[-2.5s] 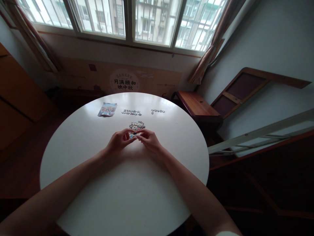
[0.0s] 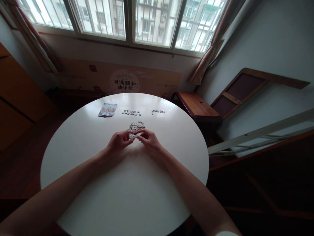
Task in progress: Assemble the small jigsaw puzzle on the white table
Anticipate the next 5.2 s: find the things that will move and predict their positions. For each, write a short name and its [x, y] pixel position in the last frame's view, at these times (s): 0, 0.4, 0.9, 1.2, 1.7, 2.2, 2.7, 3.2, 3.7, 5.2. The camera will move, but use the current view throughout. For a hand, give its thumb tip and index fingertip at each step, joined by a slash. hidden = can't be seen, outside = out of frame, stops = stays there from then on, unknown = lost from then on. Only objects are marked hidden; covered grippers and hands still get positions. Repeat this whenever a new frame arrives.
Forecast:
small jigsaw piece: [135, 136] [140, 133] [155, 128] [155, 128] [155, 123] [155, 118] [155, 113] stops
right hand: [136, 137]/[136, 134] [140, 134]/[139, 131] [156, 129]/[155, 127] [157, 129]/[154, 127] [151, 128]/[156, 122] unknown

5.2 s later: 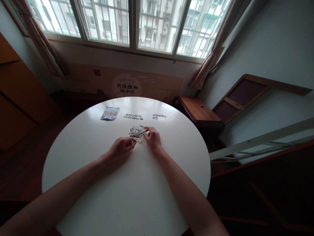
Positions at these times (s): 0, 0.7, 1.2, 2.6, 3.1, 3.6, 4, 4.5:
small jigsaw piece: [145, 132] [133, 135] [132, 135] [133, 134] [133, 136] [133, 137] [133, 137] [135, 135]
left hand: [135, 144]/[136, 144] [133, 138]/[133, 136] [132, 137]/[131, 139] [133, 138]/[132, 134] [133, 138]/[131, 134] [134, 139]/[131, 136] [134, 139]/[131, 138] [134, 140]/[134, 135]
right hand: [144, 133]/[144, 129] [135, 136]/[135, 132] [134, 138]/[133, 134] [134, 138]/[134, 133] [135, 137]/[134, 137] [134, 138]/[133, 137] [134, 137]/[134, 136] [136, 136]/[136, 134]

